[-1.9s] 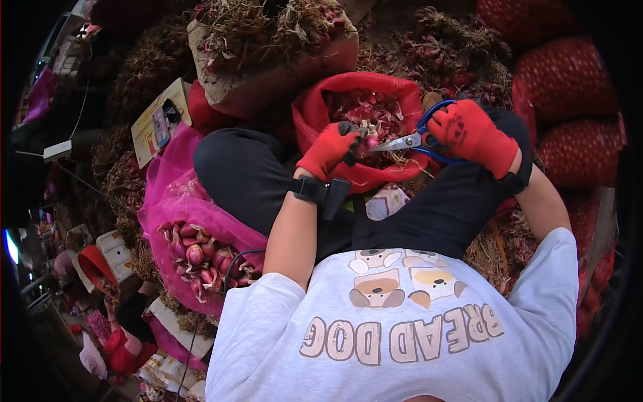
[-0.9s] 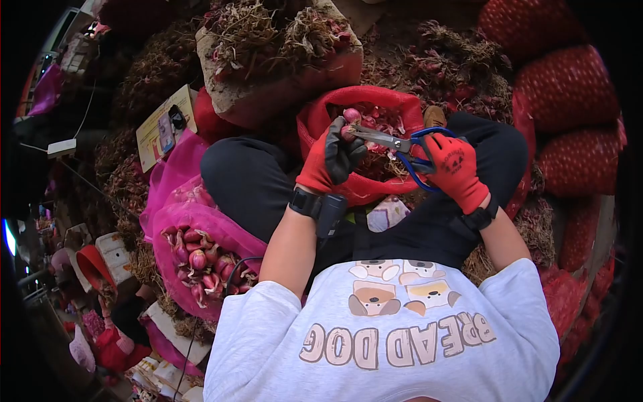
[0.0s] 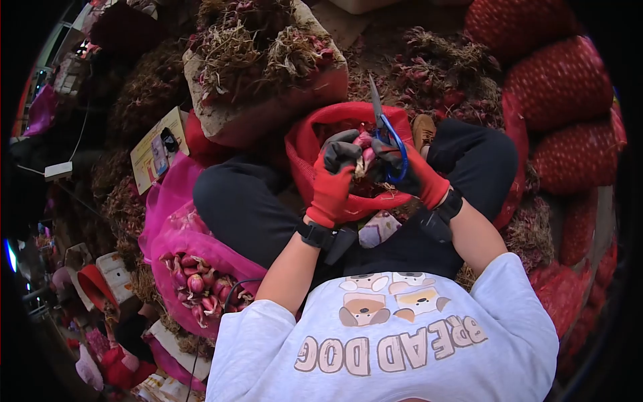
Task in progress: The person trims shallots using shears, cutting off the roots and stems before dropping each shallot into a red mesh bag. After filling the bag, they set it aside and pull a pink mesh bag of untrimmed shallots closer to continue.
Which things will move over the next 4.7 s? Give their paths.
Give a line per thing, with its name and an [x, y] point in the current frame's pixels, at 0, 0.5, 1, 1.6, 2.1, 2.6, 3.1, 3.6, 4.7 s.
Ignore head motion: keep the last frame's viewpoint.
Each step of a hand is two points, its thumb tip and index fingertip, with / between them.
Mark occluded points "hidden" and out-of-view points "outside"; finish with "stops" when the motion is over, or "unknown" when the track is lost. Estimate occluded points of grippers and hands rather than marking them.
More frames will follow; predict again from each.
blue-handled scissors: [383, 123] [369, 134] [417, 103] [373, 133] [389, 119] [363, 140] [374, 138] [393, 124] [372, 123]
small cluster of purple shallots: [365, 149] [362, 153] [389, 118] [353, 148] [363, 143] [343, 159] [353, 157] [368, 142] [368, 144]
left hand: [356, 156]/[358, 146] [349, 158]/[354, 144] [355, 164]/[356, 156] [347, 166]/[352, 161] [356, 161]/[352, 151] [343, 164]/[344, 168] [342, 160]/[342, 164] [356, 160]/[343, 127] [332, 145]/[334, 132]
right hand: [382, 149]/[370, 144] [371, 157]/[361, 151] [410, 120]/[392, 115] [367, 156]/[358, 140] [384, 144]/[372, 133] [368, 165]/[366, 146] [367, 156]/[363, 158] [399, 130]/[387, 131] [377, 145]/[368, 144]

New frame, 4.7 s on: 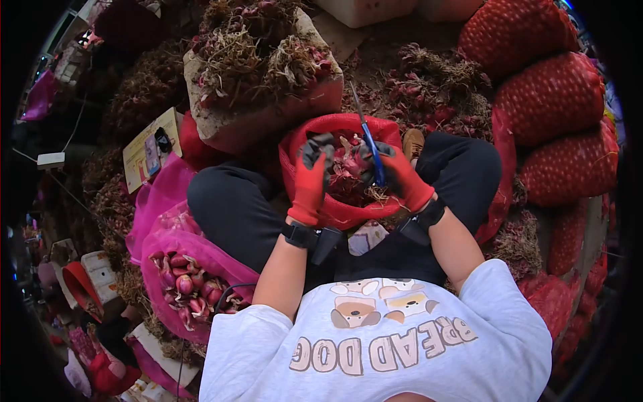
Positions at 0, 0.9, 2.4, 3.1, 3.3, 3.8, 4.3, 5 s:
blue-handled scissors: [367, 133] [358, 149] [371, 148] [373, 129] [374, 129] [388, 125] [385, 129] [393, 127]
small cluster of purple shallots: [362, 153] [353, 170] [354, 174] [358, 149] [361, 153] [366, 151] [364, 157] [365, 148]
left hand: [327, 152]/[329, 140] [350, 186]/[352, 177] [340, 176]/[343, 174] [351, 168]/[343, 145] [354, 174]/[350, 152] [358, 167]/[350, 142] [350, 177]/[347, 165] [357, 173]/[353, 166]
right hand: [370, 154]/[361, 153] [368, 169]/[360, 168] [368, 164]/[357, 159] [367, 161]/[357, 144] [370, 155]/[361, 145] [384, 144]/[373, 141] [382, 147]/[367, 146] [384, 141]/[374, 138]

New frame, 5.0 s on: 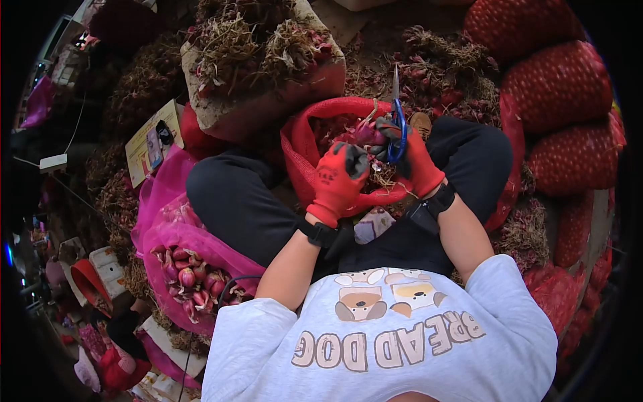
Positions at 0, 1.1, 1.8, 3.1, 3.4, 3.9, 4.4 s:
blue-handled scissors: [398, 111] [385, 114] [387, 122] [405, 108] [398, 112] [388, 111] [399, 108]
left hand: [361, 159]/[356, 152] [358, 156]/[350, 151] [345, 153]/[357, 162] [363, 169]/[356, 151] [356, 153]/[352, 143] [357, 152]/[351, 148] [357, 159]/[359, 157]
right hand: [389, 125]/[378, 122] [378, 132]/[370, 125] [368, 143]/[367, 128] [395, 123]/[385, 118] [386, 129]/[380, 124] [377, 129]/[373, 126] [386, 126]/[381, 119]

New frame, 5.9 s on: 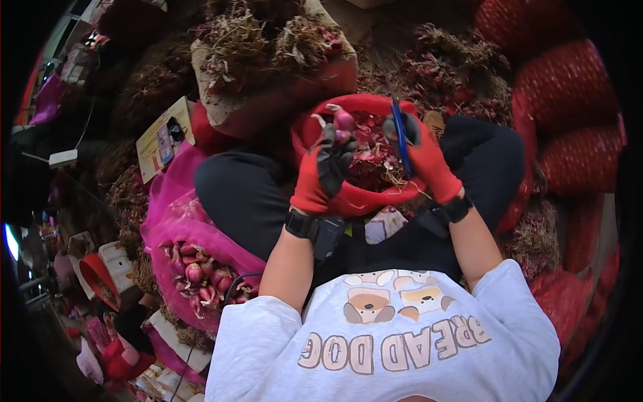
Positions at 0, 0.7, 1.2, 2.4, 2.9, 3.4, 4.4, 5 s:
blue-handled scissors: [398, 123] [358, 155] [368, 147] [378, 148] [377, 152] [394, 134] [381, 128] [414, 108]
small cluster of purple shallots: [343, 125] [302, 117] [305, 117] [313, 124] [320, 121] [326, 118] [363, 143] [389, 134]
left hand: [329, 133]/[341, 131] [299, 129]/[305, 123] [299, 128]/[308, 123] [303, 126]/[311, 121] [315, 126]/[320, 125] [322, 131]/[312, 118] [372, 167]/[364, 152] [385, 166]/[375, 148]
right hand: [391, 134]/[388, 121] [362, 178]/[370, 161] [369, 171]/[377, 155] [390, 172]/[393, 146] [385, 176]/[389, 157] [398, 155]/[405, 137] [377, 147]/[373, 134] [408, 125]/[394, 124]

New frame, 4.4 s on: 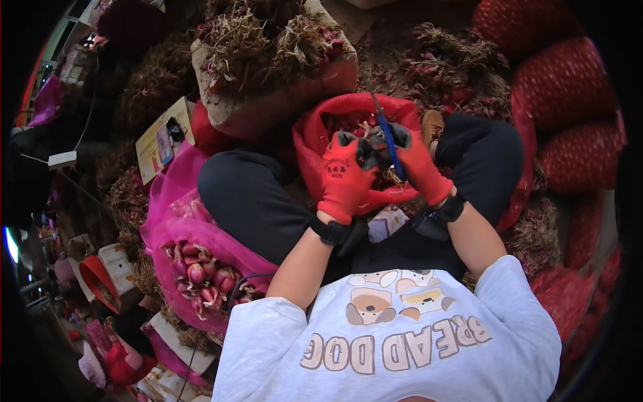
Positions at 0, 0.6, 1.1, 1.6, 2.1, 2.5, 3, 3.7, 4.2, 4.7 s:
blue-handled scissors: [384, 126] [416, 105] [397, 124] [409, 105] [402, 104] [396, 123] [408, 111] [185, 231] [221, 92] [216, 131]
small cluster of purple shallots: [366, 141] [392, 132] [371, 132] [334, 136] [202, 275] hidden hidden hidden hidden hidden
pink mesh bag of shallots: [199, 262] [199, 262] [199, 262] [199, 262] [199, 262] [199, 262] [216, 270] [229, 268] [218, 271] [210, 262]
left hand: [375, 165]/[367, 150] [388, 163]/[378, 145] [371, 149]/[369, 128] [324, 135]/[349, 129] [201, 280]/[197, 271] [183, 277]/[160, 269] [204, 308]/[170, 293] [246, 325]/[250, 321] [228, 369]/[215, 357] [187, 361]/[181, 354]
right hand: [380, 145]/[376, 132] [410, 123]/[397, 121] [392, 134]/[381, 123] [410, 122]/[394, 117] [396, 126]/[384, 118] [392, 134]/[382, 125] [399, 134]/[392, 118] [209, 247]/[198, 229] [225, 120]/[220, 125] [227, 163]/[223, 156]

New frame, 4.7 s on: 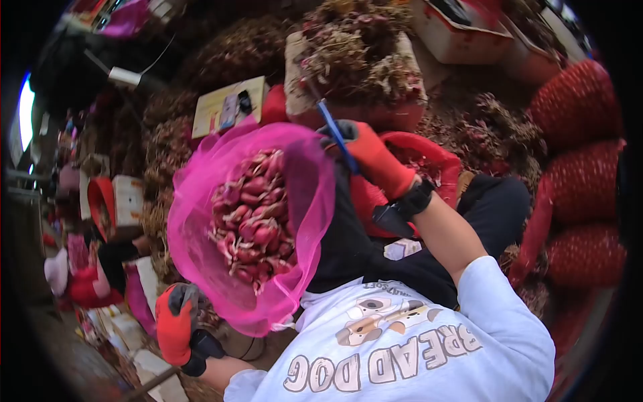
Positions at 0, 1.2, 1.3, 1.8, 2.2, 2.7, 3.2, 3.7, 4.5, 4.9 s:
blue-handled scissors: [327, 116] [483, 90] [440, 95] [399, 88] [407, 83] [398, 89] [407, 84] [447, 144] [442, 159] [420, 164]
pink mesh bag of shallots: [253, 221] [212, 203] stops
red shallot with dry roots: hidden [383, 45] [373, 55] [365, 64] [367, 60] [363, 59] [374, 58] [431, 154] [420, 174] [417, 173]
left hand: [193, 297]/[190, 289] [378, 36]/[382, 36] [366, 48]/[370, 49] [357, 54]/[359, 56] [362, 55]/[365, 60] [356, 47]/[363, 56] [373, 70]/[376, 52] [427, 164]/[436, 151] [418, 185]/[423, 174] [415, 187]/[424, 176]
right hand: [326, 142]/[321, 136] [483, 96]/[474, 95] [441, 102]/[434, 110] [401, 93]/[391, 106] [402, 92]/[395, 97] [404, 89]/[390, 112] [407, 97]/[405, 97] [445, 160]/[443, 147] [435, 172]/[432, 164] [420, 181]/[420, 171]

